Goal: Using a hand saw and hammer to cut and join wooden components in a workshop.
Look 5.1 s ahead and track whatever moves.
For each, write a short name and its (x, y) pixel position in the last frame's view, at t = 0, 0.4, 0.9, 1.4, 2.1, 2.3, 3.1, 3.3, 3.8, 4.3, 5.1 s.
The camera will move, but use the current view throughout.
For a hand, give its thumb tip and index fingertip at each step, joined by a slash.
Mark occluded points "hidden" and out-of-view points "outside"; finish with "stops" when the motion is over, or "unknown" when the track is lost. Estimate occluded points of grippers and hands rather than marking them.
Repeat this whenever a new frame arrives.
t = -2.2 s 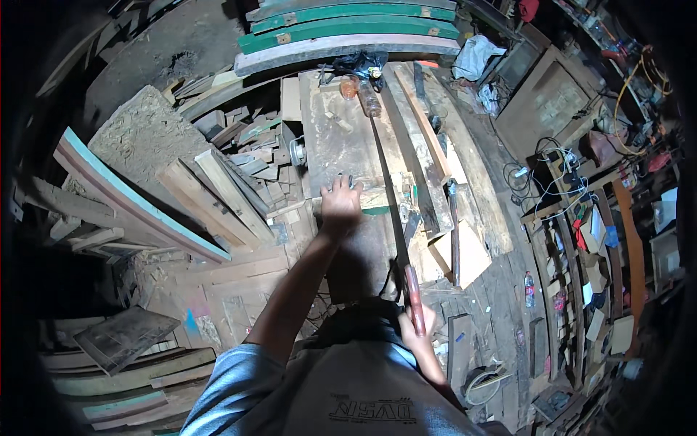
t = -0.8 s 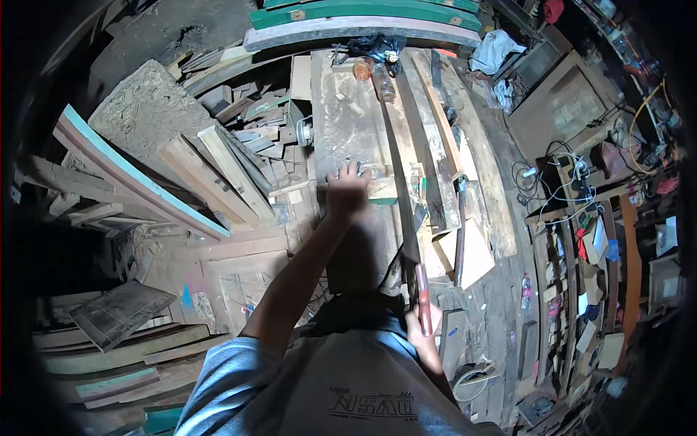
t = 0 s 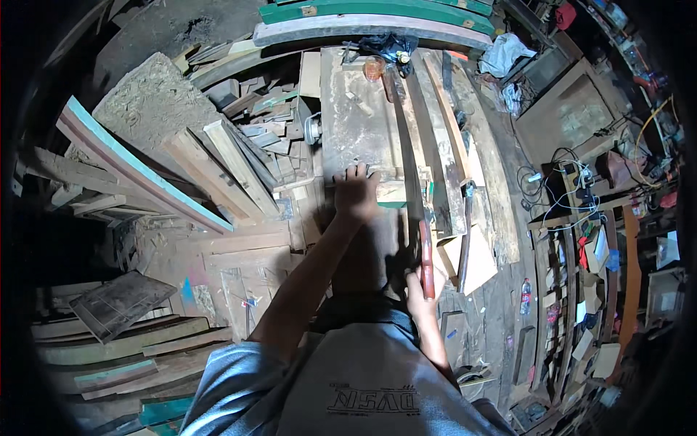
hand saw with reddish wooden handle: (413, 187) (411, 182) (413, 181) (412, 187) (416, 224) (412, 182) (413, 216) (414, 183) (413, 182) (409, 196) (412, 188)
right hand: (408, 276)/(417, 286) (410, 263)/(420, 275) (411, 264)/(421, 275) (411, 269)/(421, 280) (413, 307)/(421, 315) (413, 256)/(421, 267) (412, 298)/(418, 306) (410, 265)/(417, 275) (416, 265)/(422, 275) (409, 278)/(416, 287) (409, 270)/(418, 280)

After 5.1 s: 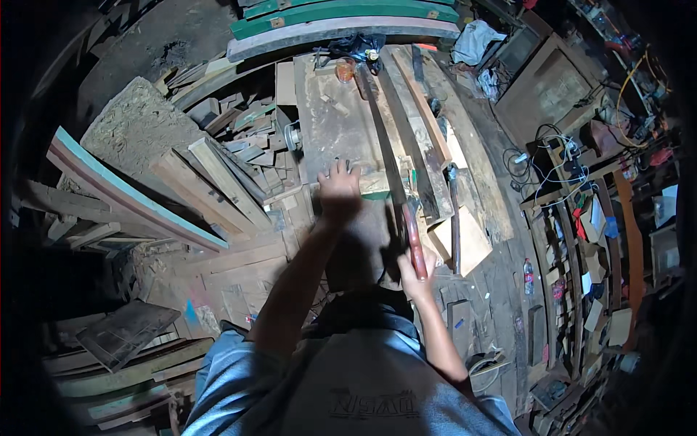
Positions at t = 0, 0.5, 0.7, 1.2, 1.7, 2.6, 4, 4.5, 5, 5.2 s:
hand saw with reddish wooden handle: (393, 178) (396, 180) (397, 203) (394, 202) (398, 218) (398, 207) (396, 189) (399, 189) (401, 194) (402, 203)
right hand: (402, 259)/(412, 268) (403, 263)/(413, 272) (408, 288)/(418, 296) (405, 285)/(414, 292) (406, 303)/(415, 311) (409, 290)/(416, 298) (406, 265)/(410, 269) (409, 273)/(416, 279) (410, 277)/(420, 286) (411, 283)/(420, 292)

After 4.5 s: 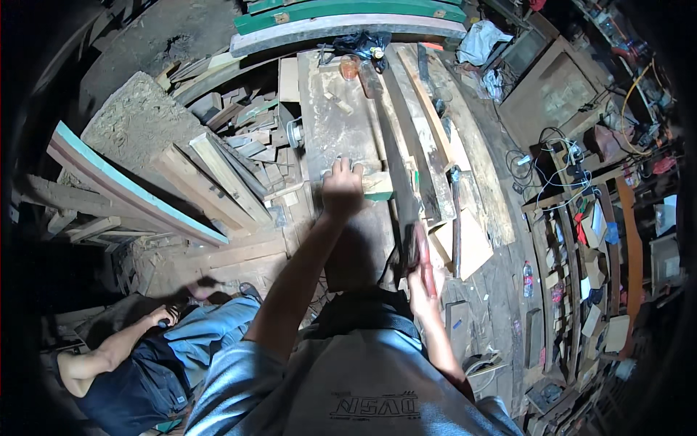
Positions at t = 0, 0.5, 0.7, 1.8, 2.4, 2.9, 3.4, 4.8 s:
hand saw with reddish wooden handle: (404, 191) (406, 195) (406, 204) (403, 179) (403, 190) (410, 189) (407, 176) (400, 164)
left hand: (366, 191)/(358, 174) (363, 188)/(358, 174) (361, 183)/(358, 175) (371, 192)/(359, 173) (379, 195)/(360, 166) (382, 197)/(372, 162) (387, 197)/(365, 159) (378, 198)/(363, 159)
right hand: (411, 275)/(417, 282) (411, 280)/(421, 289) (412, 286)/(421, 295) (408, 260)/(416, 270) (405, 274)/(414, 283) (424, 269)/(428, 270) (426, 232)/(435, 245) (422, 228)/(430, 238)

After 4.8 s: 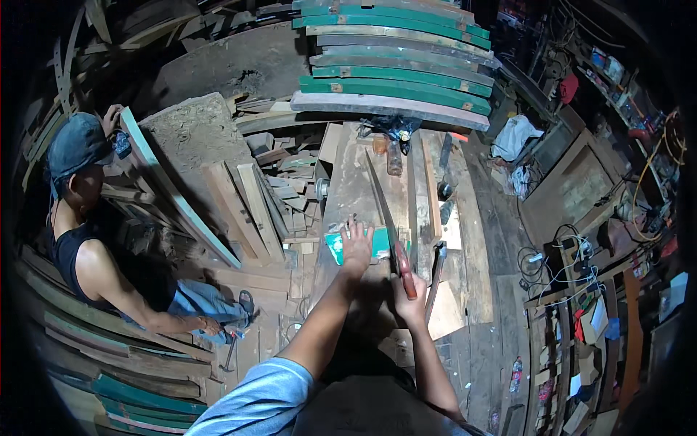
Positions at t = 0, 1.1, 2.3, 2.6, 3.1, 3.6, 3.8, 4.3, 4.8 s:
hand saw with reddish wooden handle: (390, 227) (391, 228) (401, 269) (391, 217) (392, 226) (395, 258) (395, 214) (393, 238) (398, 254)
left hand: (374, 259)/(369, 223) (379, 254)/(372, 225) (372, 238)/(372, 226) (378, 259)/(372, 225) (381, 244)/(372, 225) (369, 241)/(367, 224) (375, 238)/(372, 226) (373, 241)/(369, 225) (371, 235)/(370, 225)
right hand: (397, 284)/(402, 294) (399, 282)/(403, 290) (409, 337)/(414, 342) (394, 276)/(400, 283) (401, 289)/(403, 292) (403, 323)/(404, 318) (397, 268)/(404, 277) (398, 302)/(403, 302) (402, 321)/(405, 322)

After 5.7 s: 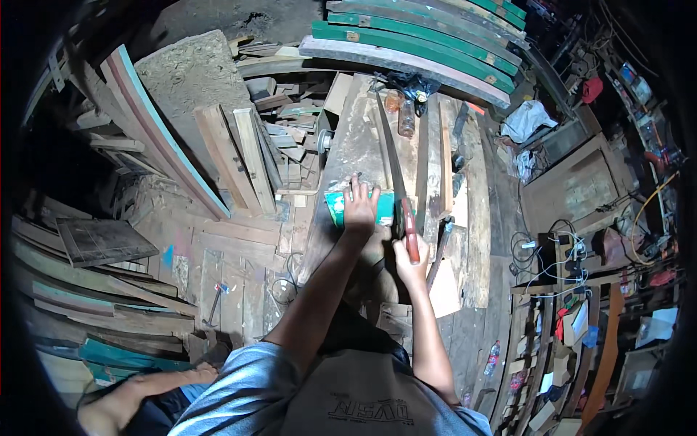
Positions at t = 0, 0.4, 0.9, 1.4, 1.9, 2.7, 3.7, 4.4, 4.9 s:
hand saw with reddish wooden handle: (397, 180) (402, 219) (405, 239) (401, 223) (391, 200) (402, 230) (401, 218) (400, 230) (398, 216)
right hand: (397, 246)/(405, 257) (405, 294)/(409, 301) (405, 313)/(409, 319) (399, 298)/(400, 295) (394, 274)/(398, 278) (402, 303)/(401, 307) (400, 294)/(405, 301) (398, 302)/(398, 305) (395, 288)/(396, 292)

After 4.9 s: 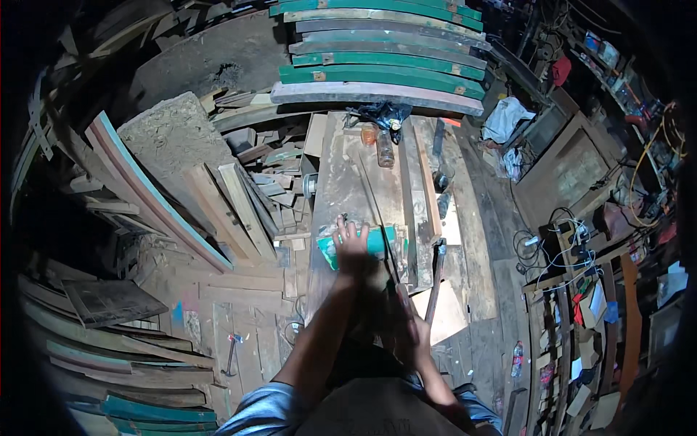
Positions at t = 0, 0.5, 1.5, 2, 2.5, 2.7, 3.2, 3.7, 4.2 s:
hand saw with reddish wooden handle: (388, 251) (383, 231) (381, 220) (387, 219) (392, 249) (382, 218) (380, 217) (385, 229) (387, 248)
left hand: (370, 243)/(365, 226) (378, 258)/(364, 226) (376, 249)/(364, 228) (380, 247)/(368, 227) (377, 248)/(365, 225) (379, 262)/(363, 227) (377, 250)/(364, 227) (380, 249)/(365, 228) (368, 244)/(362, 227)
right hand: (397, 319)/(400, 323) (391, 297)/(393, 295) (395, 289)/(403, 297) (397, 286)/(403, 292) (401, 319)/(402, 312) (393, 278)/(398, 286) (394, 278)/(399, 285) (394, 297)/(398, 300) (402, 315)/(402, 315)

